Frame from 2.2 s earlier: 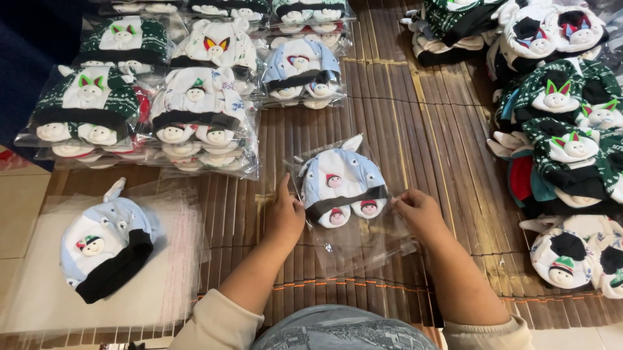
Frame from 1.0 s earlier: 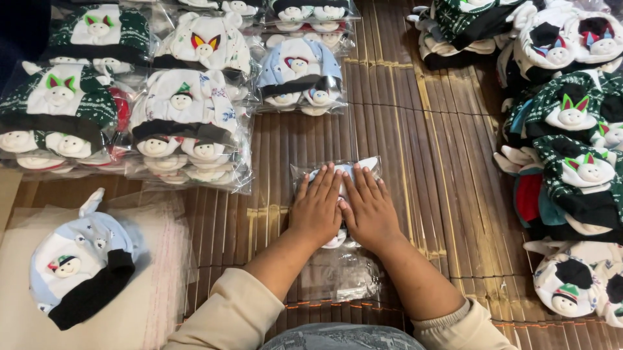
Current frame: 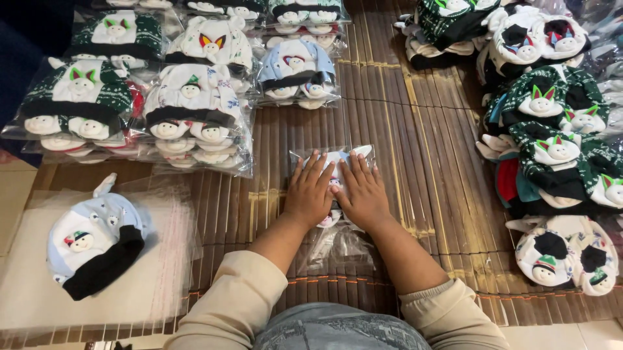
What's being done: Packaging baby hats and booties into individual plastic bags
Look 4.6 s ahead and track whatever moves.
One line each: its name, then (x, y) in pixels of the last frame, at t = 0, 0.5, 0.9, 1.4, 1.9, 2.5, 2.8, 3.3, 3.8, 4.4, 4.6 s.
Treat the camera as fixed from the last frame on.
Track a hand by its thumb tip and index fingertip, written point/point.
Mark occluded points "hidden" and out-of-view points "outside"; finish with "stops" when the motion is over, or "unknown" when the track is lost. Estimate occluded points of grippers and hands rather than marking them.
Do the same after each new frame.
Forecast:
light blue hat and booties set in clear bag: (336, 189) (338, 194) (335, 196) (337, 195) (337, 195) (337, 195) (340, 190) (345, 183) (344, 179) stops
left hand: (330, 187)/(334, 162) (293, 204)/(286, 209) (291, 220)/(288, 222) (289, 225)/(290, 224) (291, 224)/(289, 223) (296, 231)/(293, 218) (294, 224)/(287, 203) (297, 210)/(292, 194) (295, 206)/(291, 191) (301, 214)/(303, 193) (297, 204)/(295, 190)
right hand: (333, 189)/(342, 161) (387, 206)/(390, 200) (388, 223)/(388, 222) (388, 226)/(387, 224) (385, 226)/(384, 223) (381, 231)/(381, 227) (388, 227)/(389, 220) (399, 210)/(398, 206) (399, 208)/(398, 203) (386, 220)/(385, 216) (388, 209)/(388, 210)

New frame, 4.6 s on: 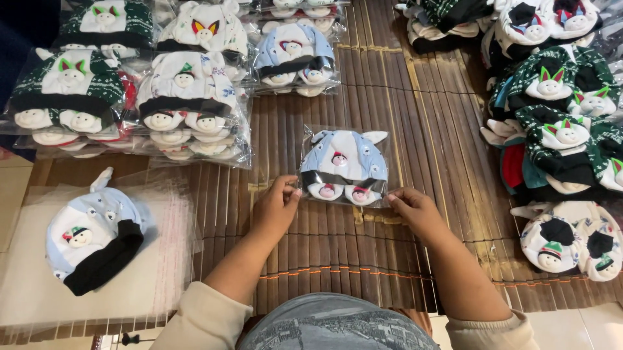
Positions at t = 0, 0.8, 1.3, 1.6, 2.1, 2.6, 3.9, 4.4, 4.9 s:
light blue hat and booties set in clear bag: (344, 167) (343, 179) (343, 178) (343, 179) (344, 179) (344, 180) (335, 182) (336, 188) (334, 119)
left hand: (298, 195)/(296, 180) (306, 207)/(306, 179) (343, 169)/(339, 141) (343, 171)/(339, 144) (343, 170)/(338, 146) (343, 171)/(338, 147) (272, 186)/(280, 204) (307, 183)/(303, 182) (308, 113)/(302, 100)
right hand: (391, 198)/(390, 199) (383, 189)/(392, 182) (347, 172)/(349, 147) (345, 172)/(348, 146) (346, 172)/(347, 148) (347, 173)/(348, 149) (333, 225)/(330, 184) (333, 235)/(327, 202) (364, 197)/(373, 170)

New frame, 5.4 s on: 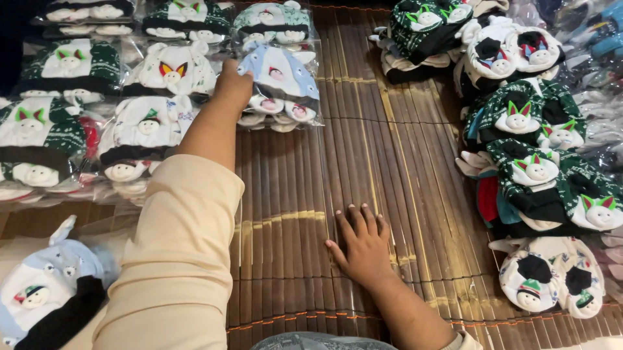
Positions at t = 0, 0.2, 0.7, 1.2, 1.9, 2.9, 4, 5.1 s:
light blue hat and booties set in clear bag: (278, 82) (272, 81) (268, 85) (260, 84) (254, 83) stops
white floral baby hat with black brim: (552, 250) (552, 250) (552, 250) (552, 250) (552, 250) (545, 269) (330, 229) (328, 233)
white floral bootie with snowman face: (530, 281) (530, 281) (530, 281) (530, 281) (530, 281) (524, 269) (284, 252) (228, 232)
white floral bootie with snowman face: (581, 288) (581, 288) (581, 288) (581, 288) (581, 288) (564, 275) (334, 247) (400, 217)
left hand: (247, 74)/(238, 62) (232, 78)/(221, 52) (305, 125)/(297, 84) (305, 120)/(297, 81) (297, 220)/(287, 189) (298, 221)/(287, 193) (269, 204)/(274, 187) (240, 253)/(243, 232)
right hand: (328, 240)/(341, 210) (329, 240)/(342, 209) (329, 240)/(342, 209) (328, 240)/(340, 210) (334, 242)/(344, 213) (552, 289)/(564, 257) (271, 262)/(292, 212) (395, 253)/(397, 225)

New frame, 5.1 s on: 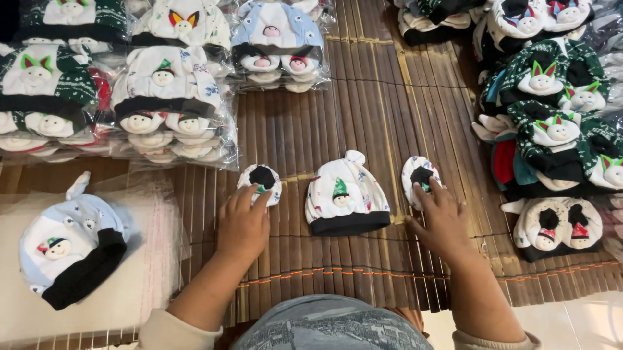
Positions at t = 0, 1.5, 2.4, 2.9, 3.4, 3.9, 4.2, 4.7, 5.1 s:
white floral baby hat with black brim: (347, 196) (348, 120) (340, 164) (340, 166) (343, 163) (343, 161) (348, 160) (344, 163) (343, 167)
white floral bootie with snowman face: (421, 181) hidden (423, 185) (421, 183) (410, 170) (361, 188) (369, 190) (365, 197) (362, 200)
left hand: (265, 210)/(268, 189) (312, 155)/(316, 138) (318, 188)/(326, 177) (344, 193)/(353, 172) (352, 175)/(355, 162) (352, 170)/(356, 150) (363, 179)/(366, 158) (339, 185)/(352, 167) (336, 195)/(346, 171)
right hand: (413, 215)/(416, 189) (385, 156)/(369, 138) (367, 199)/(364, 180) (424, 213)/(416, 185) (421, 198)/(419, 173) (350, 207)/(346, 189) (356, 204)/(357, 192) (355, 211)/(354, 194) (283, 209)/(281, 191)

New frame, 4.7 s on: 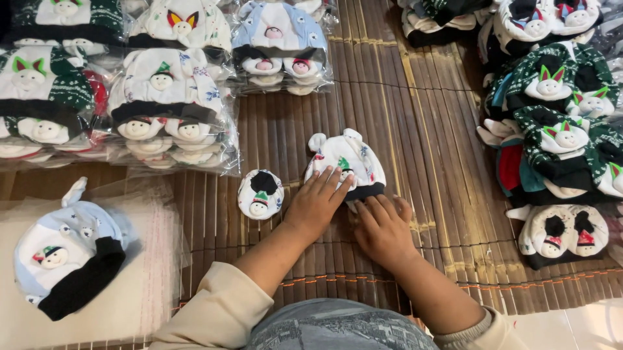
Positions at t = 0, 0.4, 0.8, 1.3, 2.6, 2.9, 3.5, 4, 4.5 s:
white floral baby hat with black brim: (346, 168) (341, 172) (346, 171) (338, 170) (340, 169) (339, 168) (332, 169) stops
white floral bootie with snowman face: (260, 194) (260, 194) (263, 187) (337, 174) (331, 190) (331, 195) (321, 200) (322, 208) (322, 208)
white floral bootie with snowman face: (367, 204) (364, 207) (364, 207) (364, 207) (364, 207) (364, 207) (364, 207) (353, 205) (350, 204)
left hand: (341, 191)/(355, 173) (338, 200)/(348, 177) (348, 200)/(355, 179) (336, 201)/(331, 188) (319, 172)/(316, 169) (322, 183)/(321, 177) (307, 191)/(309, 184) (307, 201)/(303, 184) (305, 194)/(309, 192)
right hand: (357, 218)/(356, 201) (284, 216)/(282, 199) (263, 213)/(255, 183) (349, 181)/(347, 163) (325, 210)/(317, 191) (323, 206)/(321, 189) (320, 219)/(319, 202) (358, 200)/(361, 190) (345, 215)/(351, 191)

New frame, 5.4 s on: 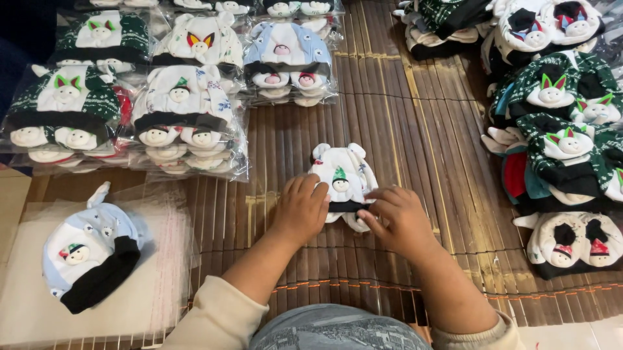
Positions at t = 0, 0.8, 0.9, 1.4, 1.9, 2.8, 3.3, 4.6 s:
white floral baby hat with black brim: (342, 179) (338, 181) (333, 179) (331, 188) (331, 188) (331, 188) (331, 188) (352, 181)
white floral bootie with snowman face: (358, 221) (350, 228) (350, 228) (350, 228) (350, 228) (350, 228) (350, 228) (373, 221)
empty clear plastic bag: hidden hidden hidden hidden (87, 287) (94, 278) (194, 264) (261, 240)
left hand: (329, 196)/(325, 189) (334, 192)/(332, 158) (331, 194)/(327, 160) (171, 277)/(159, 252) (149, 287)/(148, 266) (156, 279)/(147, 255) (141, 270)/(120, 254) (302, 249)/(293, 211)
right hand: (361, 211)/(370, 214) (334, 192)/(339, 164) (331, 193)/(338, 163) (338, 191)/(343, 164) (339, 185)/(342, 163) (194, 240)/(180, 249) (275, 216)/(259, 230) (379, 201)/(388, 196)

